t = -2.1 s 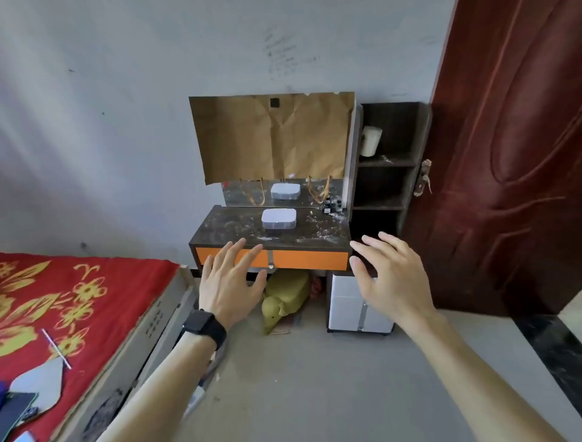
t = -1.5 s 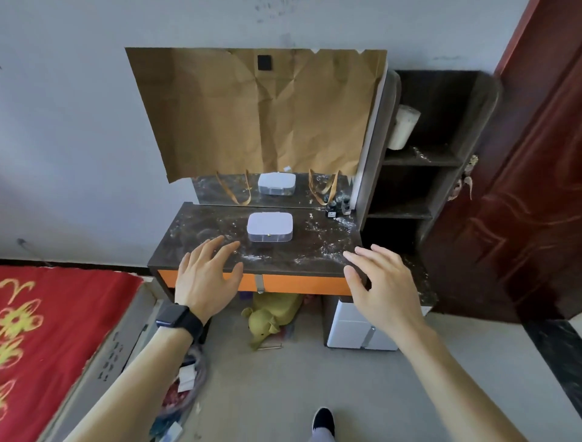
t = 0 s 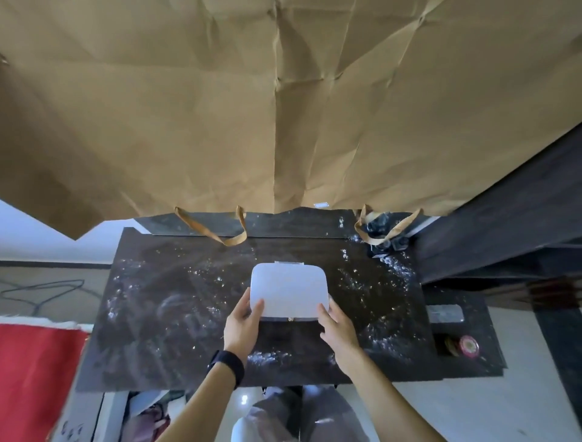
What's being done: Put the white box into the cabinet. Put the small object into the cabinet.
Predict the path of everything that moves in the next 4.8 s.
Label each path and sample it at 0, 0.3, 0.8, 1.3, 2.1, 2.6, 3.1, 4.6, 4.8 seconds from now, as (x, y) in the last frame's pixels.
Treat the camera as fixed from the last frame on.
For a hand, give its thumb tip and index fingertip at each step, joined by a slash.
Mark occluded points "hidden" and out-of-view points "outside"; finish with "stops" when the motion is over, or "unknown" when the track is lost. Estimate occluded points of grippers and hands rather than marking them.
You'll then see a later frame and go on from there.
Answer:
white lidded box: (289, 290) (344, 300) (516, 337) (532, 276) (507, 256) stops
small pink-lidded jar: (465, 346) (465, 346) (465, 346) (465, 346) (465, 346) (465, 346) (465, 346) (530, 258) (518, 250)
flat clear plastic packet: (445, 314) (445, 314) (445, 314) (445, 314) (445, 314) (445, 314) (445, 312) (490, 263) (485, 258)
left hand: (264, 299)/(260, 284) (313, 309)/(304, 290) (476, 324)/(462, 303) outside (530, 298)/(555, 255) (461, 334)/(454, 306) (436, 322)/(430, 306) (490, 285)/(493, 279) (492, 280)/(492, 272)
right hand: (317, 305)/(323, 294) (355, 326)/(366, 315) (527, 371)/(537, 360) (546, 292)/(548, 283) (529, 291)/(528, 281) (469, 364)/(474, 333) (467, 353)/(461, 328) (532, 270)/(533, 238) (520, 263)/(516, 235)

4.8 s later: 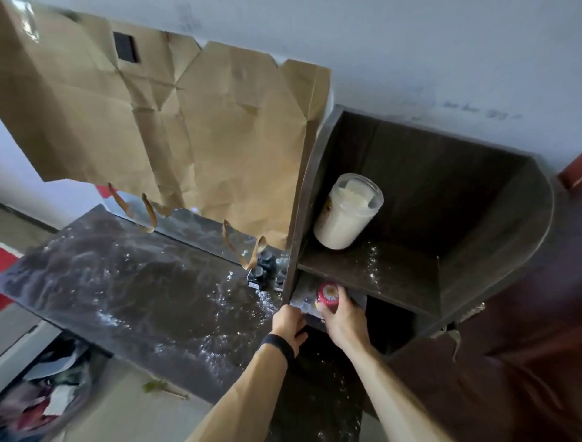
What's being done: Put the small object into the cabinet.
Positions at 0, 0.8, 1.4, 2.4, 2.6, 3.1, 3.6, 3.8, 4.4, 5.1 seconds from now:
black ink bottle: (257, 277) (257, 277) (256, 277) (148, 306) (165, 315) (348, 358) (371, 353) (370, 351) (383, 336) (386, 316)
small clear bottle with black cap: (280, 280) (280, 280) (280, 280) (268, 280) (253, 293) outside outside outside outside (410, 431)
left hand: (298, 315)/(306, 311) (252, 325)/(237, 318) (265, 281)/(247, 277) (158, 307)/(148, 306) (176, 318)/(166, 315) (361, 376)/(341, 361) (393, 362)/(368, 362) (389, 362)/(364, 357) (387, 355)/(380, 352) (380, 348)/(384, 337)
right hand: (320, 303)/(335, 283) (275, 364)/(284, 345) (234, 356)/(261, 338) (258, 285)/(277, 285) (245, 294)/(257, 298) outside outside outside outside (394, 426)/(402, 423)

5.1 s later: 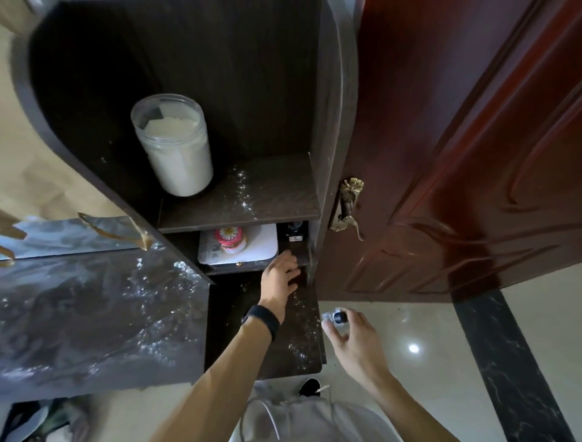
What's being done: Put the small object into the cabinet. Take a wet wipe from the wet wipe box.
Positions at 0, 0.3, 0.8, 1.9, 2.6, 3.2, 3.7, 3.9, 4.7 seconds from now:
small clear bottle with black cap: (336, 318) (290, 260) (289, 252) (292, 244) (270, 263) hidden hidden hidden hidden
left hand: (292, 264)/(295, 252) (228, 275)/(211, 235) (217, 256)/(187, 209) (217, 254)/(185, 210) (221, 286)/(208, 230) outside unknown
right hand: (326, 320)/(334, 312) (282, 261)/(299, 260) (285, 280)/(299, 260) (288, 279)/(288, 245) (311, 318)/(315, 289) unknown

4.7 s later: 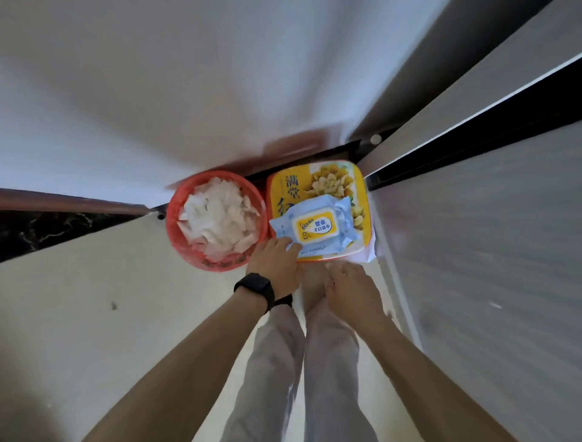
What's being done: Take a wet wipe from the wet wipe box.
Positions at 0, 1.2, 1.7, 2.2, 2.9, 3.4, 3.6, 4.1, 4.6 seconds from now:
white wet wipe: hidden hidden hidden hidden (311, 231) (314, 231) (331, 237) (384, 232) (398, 228)
left hand: (300, 262)/(300, 240) (299, 239)/(300, 213) (291, 230)/(300, 214) (293, 235)/(302, 219) (303, 239)/(304, 216) (303, 239)/(304, 216) (302, 239)/(304, 216) (305, 226)/(298, 215) (319, 258)/(324, 227)
right hand: (332, 280)/(331, 275) (319, 230)/(328, 226) (307, 245)/(304, 245) (317, 227)/(319, 231) (317, 230)/(323, 229) (320, 229)/(322, 234) (351, 234)/(348, 237) (419, 244)/(418, 245) (413, 236)/(414, 240)

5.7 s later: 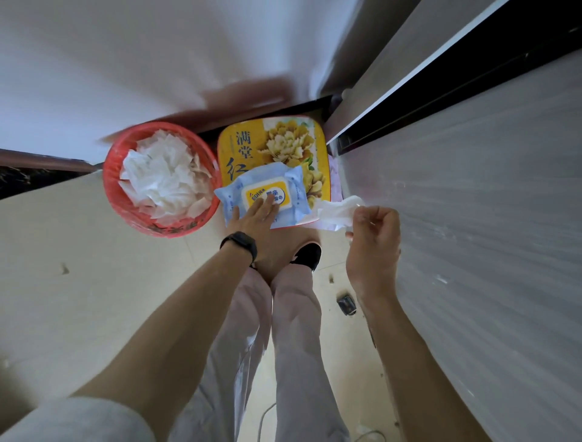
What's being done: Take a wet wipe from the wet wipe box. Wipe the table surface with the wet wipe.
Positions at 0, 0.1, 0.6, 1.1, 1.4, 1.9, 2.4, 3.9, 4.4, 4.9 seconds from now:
white wet wipe: (338, 211) (338, 209) (357, 295) hidden hidden hidden hidden outside outside outside
left hand: (263, 229)/(274, 202) (264, 225)/(275, 202) (299, 263)/(307, 176) unknown
right hand: (362, 209)/(363, 214) (360, 208)/(361, 212) (419, 248)/(428, 267) unknown

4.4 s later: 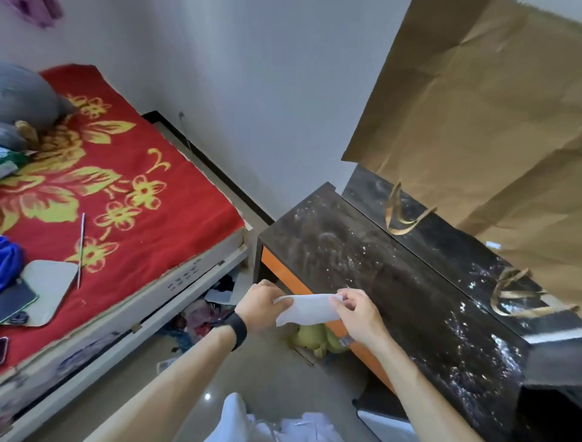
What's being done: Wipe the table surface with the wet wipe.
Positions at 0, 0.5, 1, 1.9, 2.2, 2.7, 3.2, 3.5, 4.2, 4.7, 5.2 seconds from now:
white wet wipe: (309, 309) (292, 253) (281, 229) (296, 215) (296, 220) (309, 214) (341, 221) (334, 199) (373, 224) (373, 228) (374, 247)
left hand: (288, 296)/(282, 311) (270, 250)/(269, 256) (265, 245)/(261, 222) (255, 250)/(258, 239) (258, 245)/(261, 235) (276, 230)/(280, 221) (290, 221)/(293, 210) (292, 224)/(294, 211) stops
right hand: (334, 298)/(333, 303) (310, 236)/(308, 238) (283, 231)/(288, 219) (286, 222)/(295, 209) (283, 229)/(296, 217) (296, 220)/(309, 211) (322, 220)/(341, 219) (322, 200)/(335, 196) (355, 224)/(374, 225) (353, 224)/(374, 226) (357, 245)/(374, 246)

